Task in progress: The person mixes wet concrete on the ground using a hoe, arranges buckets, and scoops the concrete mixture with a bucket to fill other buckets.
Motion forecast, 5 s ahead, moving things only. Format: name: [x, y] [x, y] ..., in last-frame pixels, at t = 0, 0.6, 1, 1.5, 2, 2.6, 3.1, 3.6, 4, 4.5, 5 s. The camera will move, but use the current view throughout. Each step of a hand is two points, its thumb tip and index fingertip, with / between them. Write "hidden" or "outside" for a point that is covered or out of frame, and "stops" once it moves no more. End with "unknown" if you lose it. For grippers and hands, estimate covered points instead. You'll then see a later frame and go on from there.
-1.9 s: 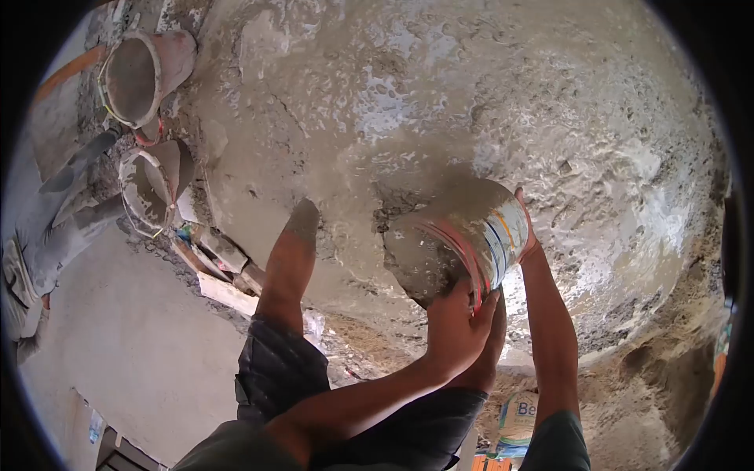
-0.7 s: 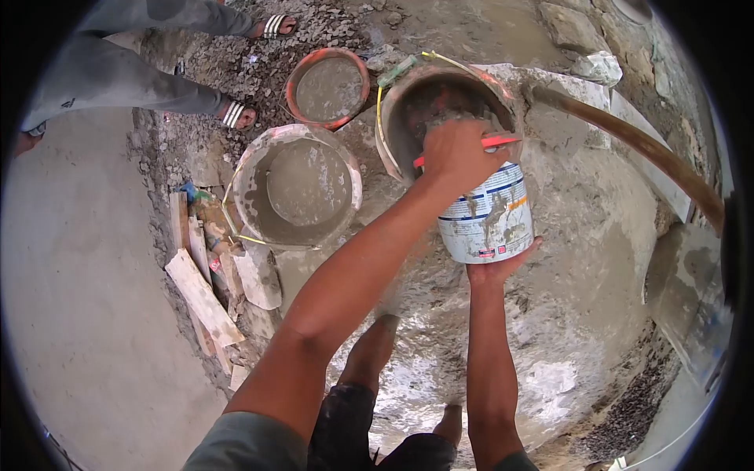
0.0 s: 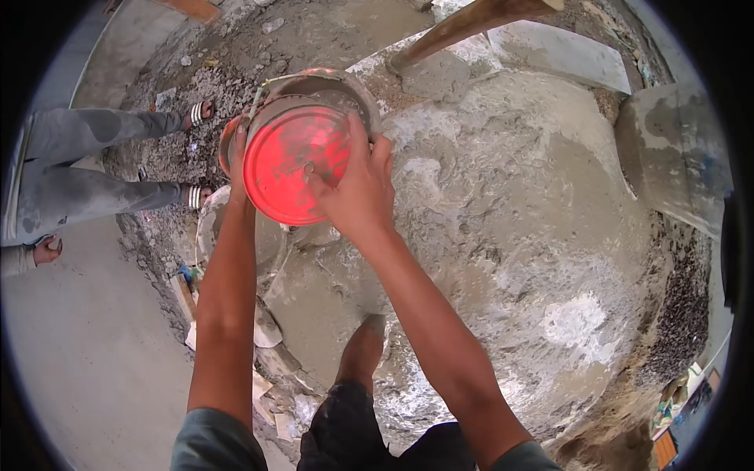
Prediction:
small white paint bucket with red rim and handle: [306, 158] [524, 351] [519, 360] [596, 423] [646, 400] outside outside outside outside outside outside
left hand: [246, 126]/[270, 123] [508, 326]/[503, 334] [511, 357]/[503, 359] outside/[588, 446] unknown
right hand: [322, 185]/[365, 121] [556, 359]/[545, 348] [563, 391]/[560, 385] [638, 413]/[624, 399] [665, 407]/[658, 394] outside outside outside outside outside outside

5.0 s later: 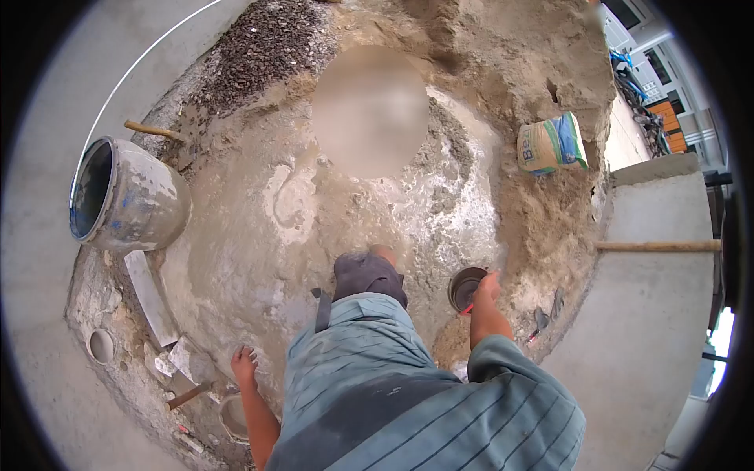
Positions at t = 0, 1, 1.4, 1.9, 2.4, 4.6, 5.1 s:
small white paint bucket with red rim and handle: [470, 290] [377, 184] [313, 198] [323, 197] [394, 195] hidden [415, 202]
left hand: [248, 351]/[244, 346] [273, 415]/[273, 416] [293, 451]/[295, 442] [329, 416]/[333, 412] [298, 414]/[302, 412] unknown
right hand: [500, 268]/[490, 281] [399, 155]/[401, 160] [320, 151]/[324, 157] [323, 151]/[328, 164] [404, 158]/[408, 169] unknown

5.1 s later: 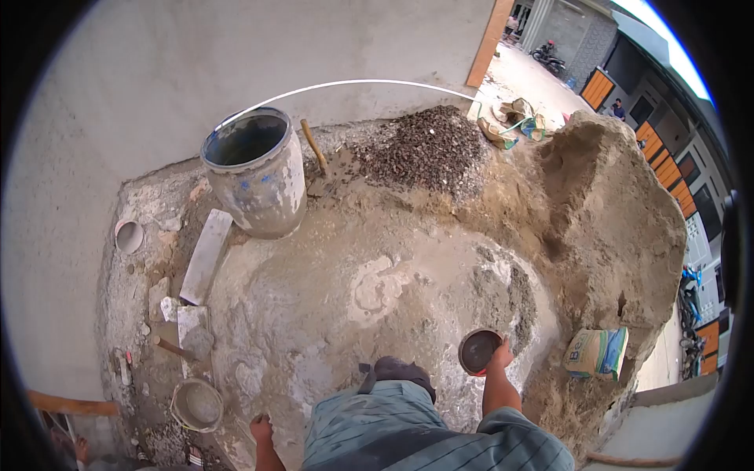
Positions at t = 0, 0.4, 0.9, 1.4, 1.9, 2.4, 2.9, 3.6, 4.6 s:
small white paint bucket with red rim and handle: [481, 352] [467, 352] [456, 334] [452, 328] [471, 336] [479, 350] [439, 341] [375, 323] [348, 335]
left hand: [266, 416]/[266, 414] [266, 425]/[265, 424] [275, 433]/[273, 433] [272, 435]/[270, 435] [276, 435]/[276, 434] [268, 415]/[267, 414] [269, 424]/[265, 422] [272, 450]/[270, 448] [280, 450]/[278, 449]
right hand: [506, 337]/[502, 348] [492, 332]/[490, 336] [481, 322]/[489, 312] [481, 304]/[476, 310] [496, 314]/[494, 327] [505, 333]/[500, 342] [444, 303]/[448, 314] [379, 297]/[383, 306] [346, 309]/[346, 310]

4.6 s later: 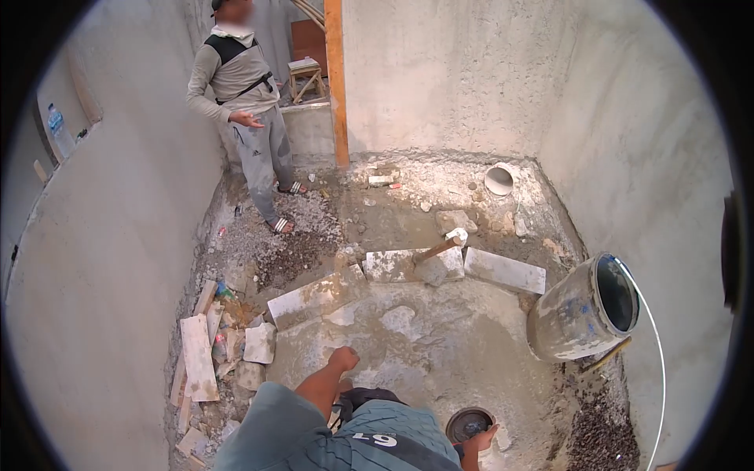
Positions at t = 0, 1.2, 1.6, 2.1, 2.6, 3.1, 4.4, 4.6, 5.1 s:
small white paint bucket with red rim and handle: [470, 429] hidden [485, 454] [488, 443] [487, 439] [490, 439] [487, 441] [486, 439] [483, 437]

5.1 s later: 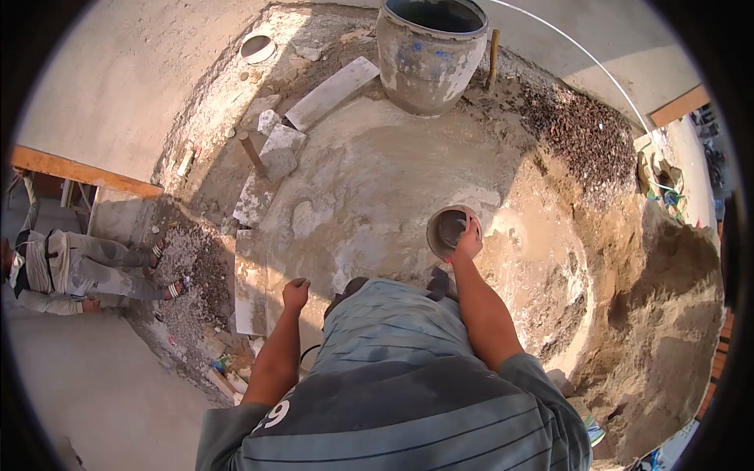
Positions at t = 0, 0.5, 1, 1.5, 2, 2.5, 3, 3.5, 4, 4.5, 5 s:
small white paint bucket with red rim and handle: [452, 232] [466, 232] [531, 282] [531, 337] [535, 290] [558, 253] [533, 304] [517, 334] [521, 292] [511, 348] [492, 373]
left hand: [308, 282]/[305, 280] [309, 281]/[305, 279] [304, 286]/[301, 285] [307, 288]/[304, 287] [238, 256]/[223, 251] unknown
right hand: [475, 220]/[464, 228] [499, 228]/[488, 228] [559, 290]/[546, 291] [563, 337]/[548, 351] [572, 289]/[562, 295] [592, 249]/[582, 255] [562, 298]/[554, 306] [546, 327]/[538, 334] [552, 301]/[545, 301] [530, 348]/[524, 349] [513, 385]/[504, 385]

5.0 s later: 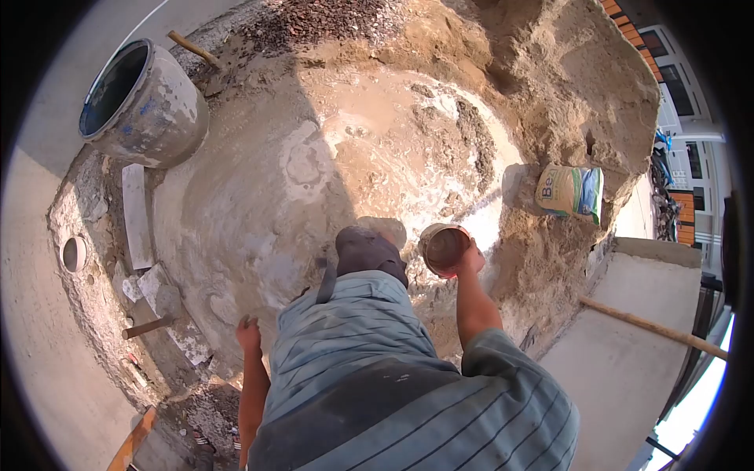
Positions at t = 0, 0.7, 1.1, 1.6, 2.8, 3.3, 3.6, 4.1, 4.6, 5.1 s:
small white paint bucket with red rim and handle: [447, 250] [456, 255] [448, 232] [432, 202] [445, 223] [443, 218] [443, 222] [442, 215] [438, 210] [435, 217]
left hand: [255, 318]/[249, 315] [256, 312]/[249, 308] [260, 327]/[253, 324] [260, 335]/[255, 334] [251, 318]/[246, 316] [251, 322]/[249, 320] [249, 319]/[245, 316] [253, 320]/[249, 317] [251, 326]/[249, 325] [247, 328]/[240, 327]
right hand: [474, 238]/[468, 245] [483, 243]/[479, 248] [474, 218]/[469, 223] [461, 189]/[458, 194] [467, 209]/[466, 214] [463, 203]/[462, 208] [464, 205]/[463, 210] [462, 198]/[460, 203] [458, 194]/[458, 199] [458, 200]/[457, 205]

